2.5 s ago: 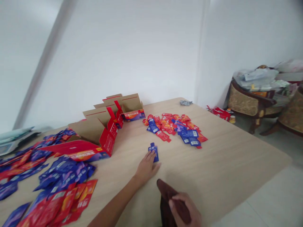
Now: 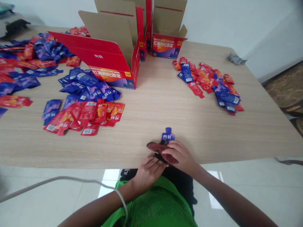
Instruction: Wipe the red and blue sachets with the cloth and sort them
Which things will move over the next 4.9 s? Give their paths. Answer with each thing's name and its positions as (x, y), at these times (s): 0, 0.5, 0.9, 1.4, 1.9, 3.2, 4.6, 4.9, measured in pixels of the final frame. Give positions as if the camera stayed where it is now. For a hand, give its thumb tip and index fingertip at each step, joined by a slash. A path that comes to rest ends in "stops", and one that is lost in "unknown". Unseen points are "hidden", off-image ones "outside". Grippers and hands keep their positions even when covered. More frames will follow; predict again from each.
dark brown cloth: (161, 151) (173, 116) (163, 143) (177, 124) (164, 120) (205, 142) (169, 148) (187, 120)
blue sachet: (167, 140) (167, 144) (165, 145) (167, 144) (167, 145) (157, 145) (175, 144) (177, 148)
left hand: (163, 167)/(168, 163) (162, 167)/(169, 161) (162, 167)/(168, 163) (162, 167)/(169, 161) (162, 168)/(169, 161) (168, 137)/(169, 125) (174, 174)/(176, 172) (173, 174)/(174, 173)
right hand: (167, 155)/(163, 152) (173, 121)/(173, 116) (166, 147)/(163, 144) (176, 130)/(176, 124) (167, 123)/(166, 121) (208, 143)/(210, 140) (173, 150)/(171, 148) (187, 125)/(186, 122)

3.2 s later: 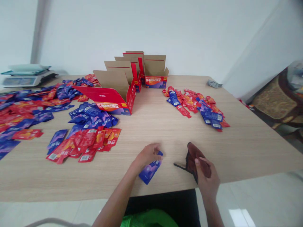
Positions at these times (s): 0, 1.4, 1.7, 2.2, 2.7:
dark brown cloth: (196, 161) (161, 171) (174, 140) (166, 156) (160, 176)
blue sachet: (151, 168) (167, 165) (170, 170) (169, 173) (170, 164)
left hand: (161, 158)/(161, 147) (168, 201)/(170, 200) (167, 201)/(168, 202) (166, 200)/(169, 203) (166, 199)/(168, 203)
right hand: (197, 162)/(201, 159) (165, 173)/(163, 170) (175, 145)/(174, 142) (169, 161)/(166, 157) (167, 179)/(162, 174)

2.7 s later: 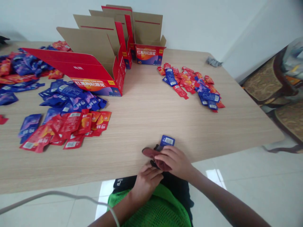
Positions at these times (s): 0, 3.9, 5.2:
blue sachet: (166, 145) (56, 128) (56, 128)
red sachet: (180, 91) (180, 91) (177, 119)
left hand: (162, 176)/(164, 178) (46, 156)/(46, 148) (176, 137)/(179, 128)

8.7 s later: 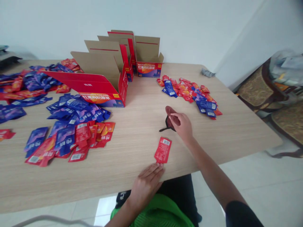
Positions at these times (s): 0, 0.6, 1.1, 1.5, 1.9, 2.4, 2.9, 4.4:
dark brown cloth: (171, 118) (158, 141) (187, 128) (197, 145) (199, 144) (199, 142) (197, 143) (159, 153)
red sachet: (163, 150) (162, 154) (163, 151) (162, 156) (162, 161) (157, 156) (161, 163) (163, 167)
left hand: (161, 179)/(165, 170) (161, 179)/(165, 170) (170, 186)/(169, 166) (164, 180)/(167, 169) (155, 171)/(156, 170) (150, 158)/(147, 160) (157, 174)/(154, 175) (158, 191)/(162, 188)
right hand: (170, 120)/(169, 117) (159, 144)/(156, 141) (188, 129)/(191, 125) (200, 142)/(203, 139) (202, 142)/(205, 139) (202, 142)/(204, 139) (200, 142)/(203, 139) (162, 159)/(159, 155)

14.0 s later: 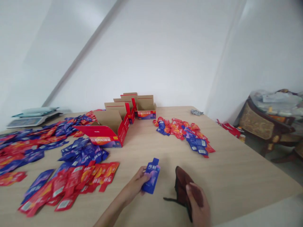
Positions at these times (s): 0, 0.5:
blue sachet: (151, 177) (149, 206)
left hand: (151, 174)/(153, 171) (144, 215)/(143, 191)

